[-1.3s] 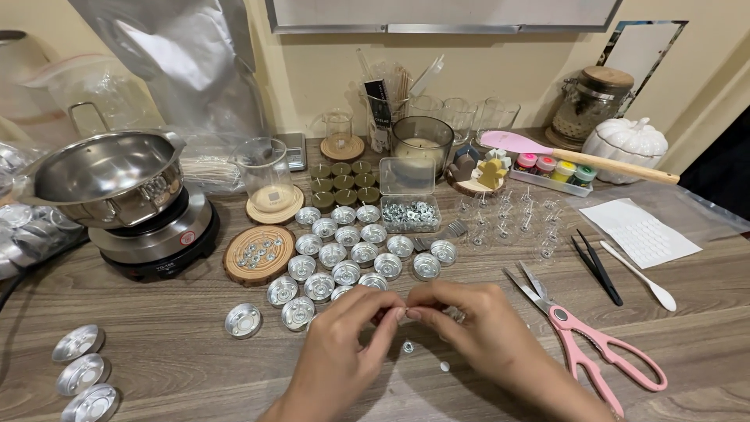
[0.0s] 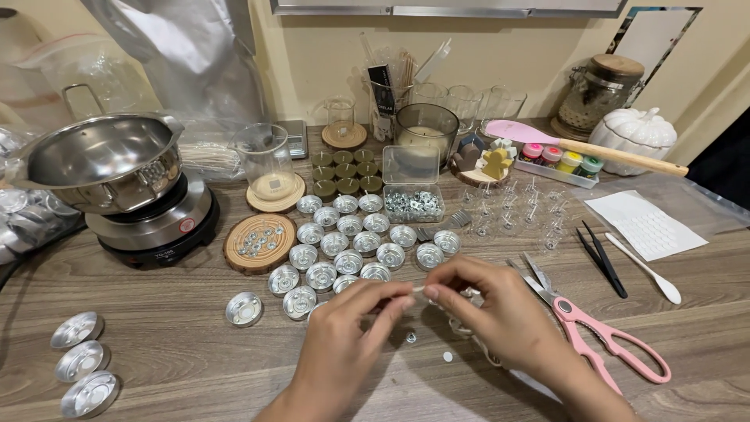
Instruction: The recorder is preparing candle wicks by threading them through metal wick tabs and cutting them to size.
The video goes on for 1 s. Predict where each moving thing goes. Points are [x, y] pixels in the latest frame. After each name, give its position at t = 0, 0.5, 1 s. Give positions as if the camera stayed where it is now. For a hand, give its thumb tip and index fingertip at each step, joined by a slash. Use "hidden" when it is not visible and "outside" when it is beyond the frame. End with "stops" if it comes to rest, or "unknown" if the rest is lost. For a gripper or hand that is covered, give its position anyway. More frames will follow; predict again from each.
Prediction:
small round metal wick tab: [410, 338] [407, 315] [404, 292]
left hand: [403, 306]/[404, 288] [408, 340]/[405, 335] [390, 292]/[403, 285]

